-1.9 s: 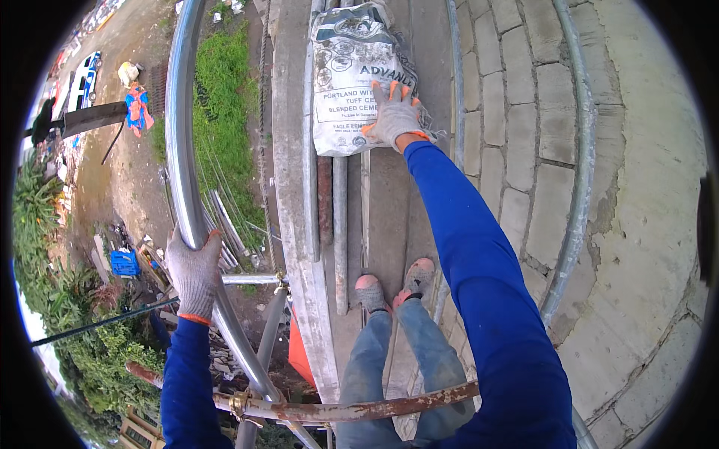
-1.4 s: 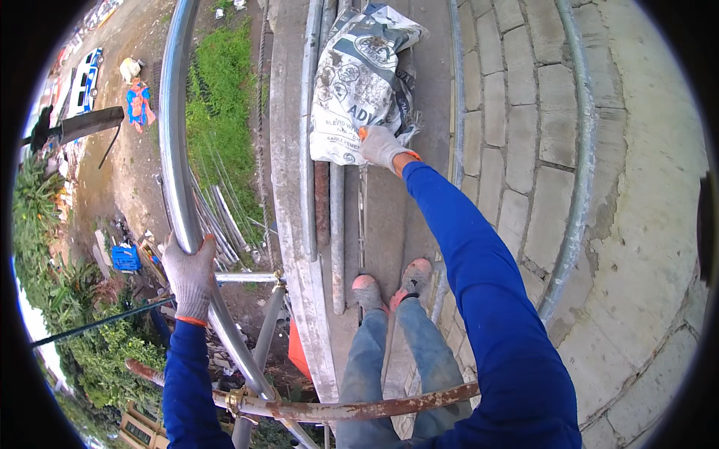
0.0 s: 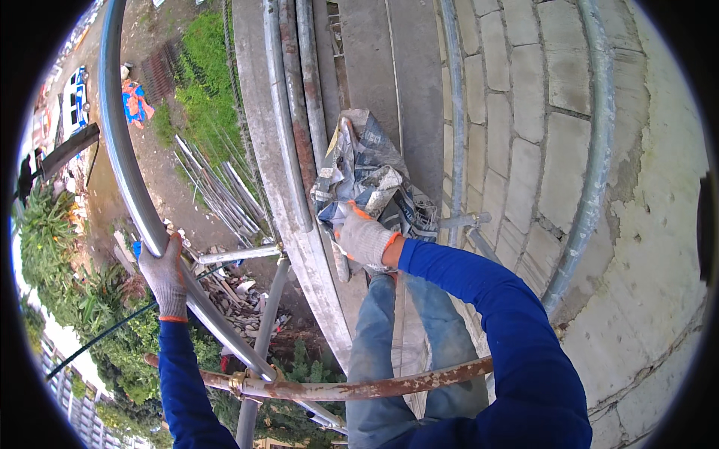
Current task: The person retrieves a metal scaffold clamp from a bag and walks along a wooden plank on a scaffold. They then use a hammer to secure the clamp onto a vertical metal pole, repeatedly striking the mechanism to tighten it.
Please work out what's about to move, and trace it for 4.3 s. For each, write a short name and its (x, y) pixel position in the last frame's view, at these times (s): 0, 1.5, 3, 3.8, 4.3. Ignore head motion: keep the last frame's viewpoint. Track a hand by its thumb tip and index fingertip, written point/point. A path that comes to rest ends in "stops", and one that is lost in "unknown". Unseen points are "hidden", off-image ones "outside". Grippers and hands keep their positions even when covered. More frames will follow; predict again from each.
left hand: (173, 232)/(163, 230) (174, 222)/(164, 216) (172, 224)/(163, 218) (172, 220)/(162, 215) (177, 224)/(167, 219)
right hand: (347, 245)/(347, 230) (339, 149)/(340, 148) (364, 134)/(361, 133) (367, 141)/(365, 137) (381, 177)/(377, 164)

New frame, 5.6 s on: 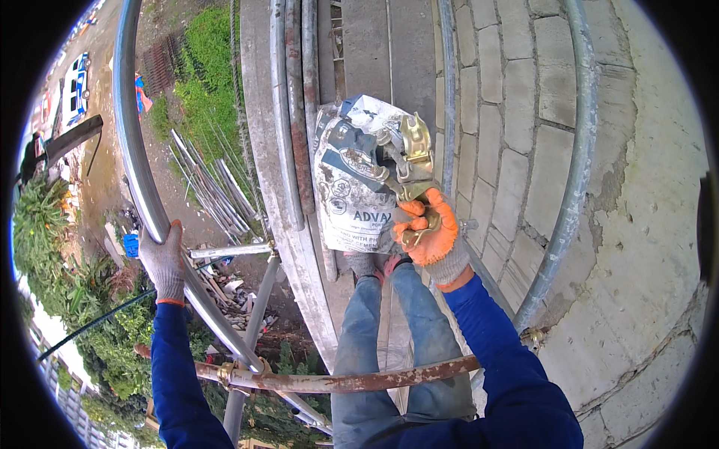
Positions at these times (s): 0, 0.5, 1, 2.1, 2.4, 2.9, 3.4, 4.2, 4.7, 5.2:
brass scaffold clamp: (413, 168) (406, 238) (393, 294) (311, 343) (340, 335) (281, 312) (195, 273) (185, 236) stops
steel wrench: hidden (124, 220) (339, 255) (278, 285) (312, 278) (233, 257) (132, 236) (139, 238) stops
left hand: (174, 223)/(164, 226) (176, 231)/(147, 224) (330, 322)/(346, 281) (289, 348)/(289, 319) (313, 346)/(318, 313) (258, 304)/(255, 289) (182, 289)/(168, 271) (180, 263)/(171, 244) (182, 260)/(177, 246) (188, 258)/(181, 246)
right hand: (438, 191)/(415, 193) (425, 238)/(394, 244) (404, 322)/(398, 306) (520, 227)/(521, 188) (470, 231)/(474, 196) (466, 220)/(475, 181) (457, 132)/(453, 98) (334, 216)/(330, 211) (353, 135)/(356, 131) (352, 161)/(353, 162)

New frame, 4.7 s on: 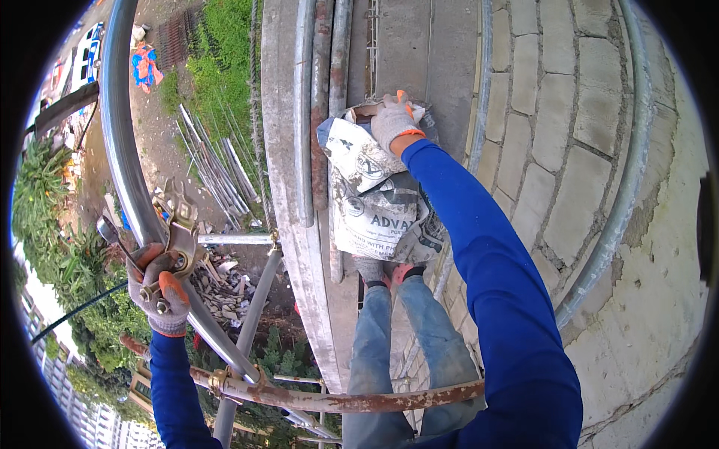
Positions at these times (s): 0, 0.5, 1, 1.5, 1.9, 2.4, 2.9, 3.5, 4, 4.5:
white cement bag: (376, 185) (380, 184) (372, 188) (389, 203) (389, 203) (389, 203) (389, 203) (389, 203) hidden hidden
brass scaffold clamp: (178, 238) (182, 238) (184, 234) (168, 277) (175, 304) (167, 406) outside outside outside outside
brass scaffold clamp: hidden hidden hidden (409, 159) (381, 265) outside outside hidden hidden outside
steel wrench: (117, 241) (122, 245) (119, 241) (132, 262) (146, 288) (137, 402) outside outside outside outside
left hand: (171, 273)/(166, 249) (179, 271)/(171, 249) (171, 276)/(167, 255) (163, 306)/(161, 290) (188, 325)/(178, 311) (186, 419)/(183, 399) outside outside outside outside
right hand: (386, 128)/(388, 125) (380, 158)/(379, 159) (362, 142)/(359, 135) (419, 159)/(413, 146) (397, 250)/(398, 234) outside outside outside outside outside

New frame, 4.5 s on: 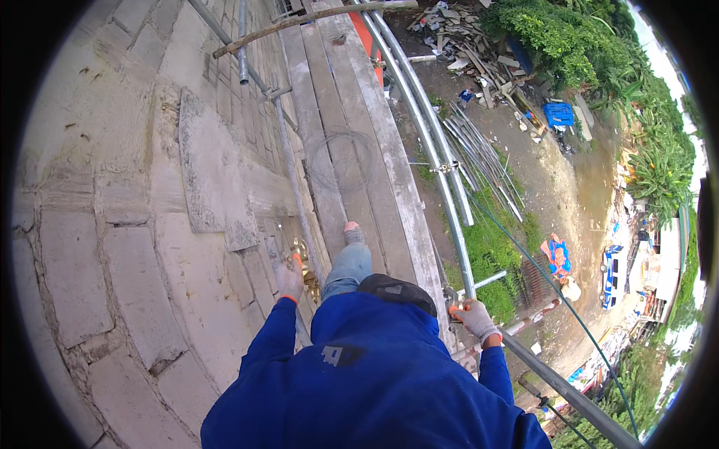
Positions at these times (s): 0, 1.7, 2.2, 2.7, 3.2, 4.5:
brass scaffold clamp: (303, 267) (277, 73) (288, 34) (316, 68) (321, 61) (299, 4)
brass scaffold clamp: (454, 305) (402, 61) (347, 39) (350, 73) (339, 88) (339, 88)
steel wrench: (282, 241) (253, 70) (281, 69) (299, 69) (305, 64) hidden
left hand: (299, 256)/(298, 267) (263, 70)/(267, 79) (279, 32)/(280, 39) (305, 67)/(306, 71) (309, 61)/(310, 65) (314, 2)/(308, 7)
right hand: (453, 311)/(461, 314) (375, 24)/(376, 28) (325, 10)/(332, 12) (330, 64)/(332, 64) (330, 65)/(330, 65) outside

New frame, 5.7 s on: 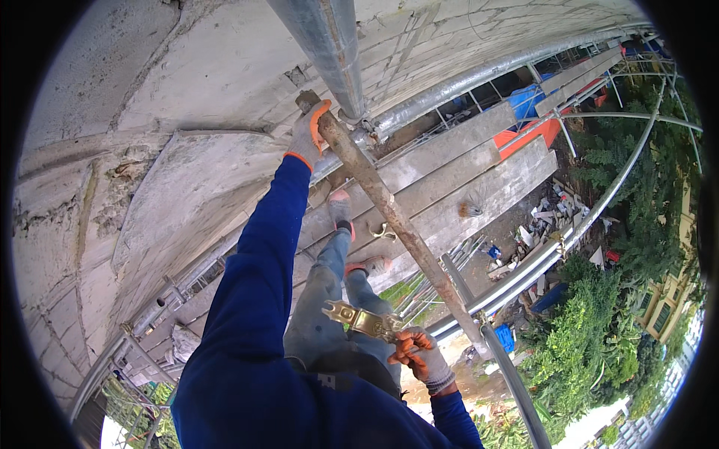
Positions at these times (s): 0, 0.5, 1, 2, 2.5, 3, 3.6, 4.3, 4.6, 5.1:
brass scaffold clamp: (365, 321) (322, 214) (203, 226) (231, 234) (240, 219) (240, 218) (251, 216) (256, 236) (259, 236) (273, 234)
steel wrench: hidden (219, 168) (202, 207) (202, 206) (203, 210) (211, 210) (213, 215) (211, 241) (216, 237) (227, 235)
rusty scaffold pipe: (395, 219) (356, 254) (358, 256) (373, 260) (365, 263) (364, 268) (363, 277) (366, 288) (368, 287) (376, 289)
left hand: (316, 116)/(316, 107) (239, 211)/(242, 184) (230, 259)/(228, 224) (260, 240)/(214, 220) (251, 242)/(222, 220) (254, 234)/(234, 218) (261, 241)/(237, 227) (262, 263)/(235, 250) (269, 264)/(243, 248) (281, 262)/(251, 246)
right hand: (404, 349)/(401, 337) (348, 281)/(349, 266) (224, 249)/(222, 237) (233, 257)/(208, 241) (258, 228)/(241, 213) (251, 224)/(240, 216) (276, 197)/(277, 188) (288, 216)/(287, 205) (291, 224)/(297, 225) (304, 225)/(310, 211)

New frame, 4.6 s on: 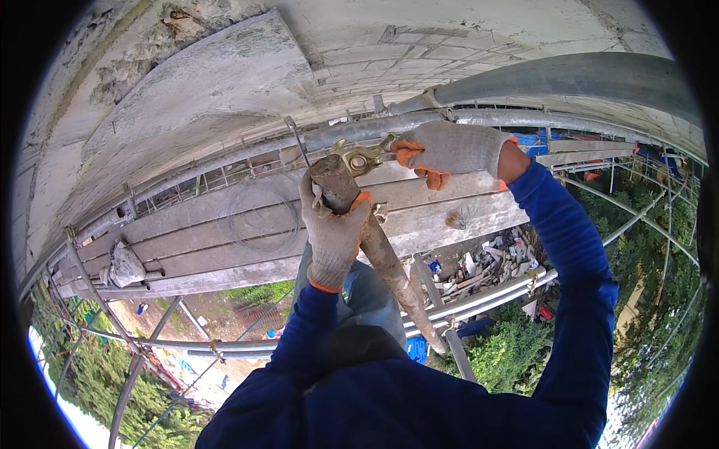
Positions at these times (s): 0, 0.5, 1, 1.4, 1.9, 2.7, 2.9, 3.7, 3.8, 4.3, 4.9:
brass scaffold clamp: (358, 161) (372, 165) (357, 163) (355, 167) (357, 177) (365, 164) (356, 170) (351, 173) (356, 172) (358, 168) (363, 160)
steel wrench: (297, 139) (312, 143) (297, 144) (295, 147) (300, 159) (302, 149) (301, 153) (327, 133) (321, 135) (325, 131) (329, 130)
rusty scaffold pipe: (384, 258) (390, 260) (378, 258) (374, 260) (376, 268) (382, 266) (382, 265) (384, 248) (388, 247) (388, 241) (395, 235)
left hand: (365, 198)/(326, 167) (378, 200)/(338, 168) (364, 201)/(323, 173) (364, 204)/(324, 173) (367, 213)/(328, 184) (359, 190)/(323, 170) (342, 183)/(327, 171) (372, 185)/(342, 158) (375, 186)/(343, 157) (351, 181)/(339, 152) (360, 166)/(348, 145)
right hand: (406, 163)/(409, 168) (410, 170)/(420, 160) (398, 182)/(406, 169) (397, 172)/(412, 190) (393, 188)/(417, 205) (353, 204)/(351, 186) (342, 206)/(348, 184) (354, 186)/(363, 172) (355, 183)/(367, 170) (362, 176)/(369, 165) (371, 169)/(375, 151)

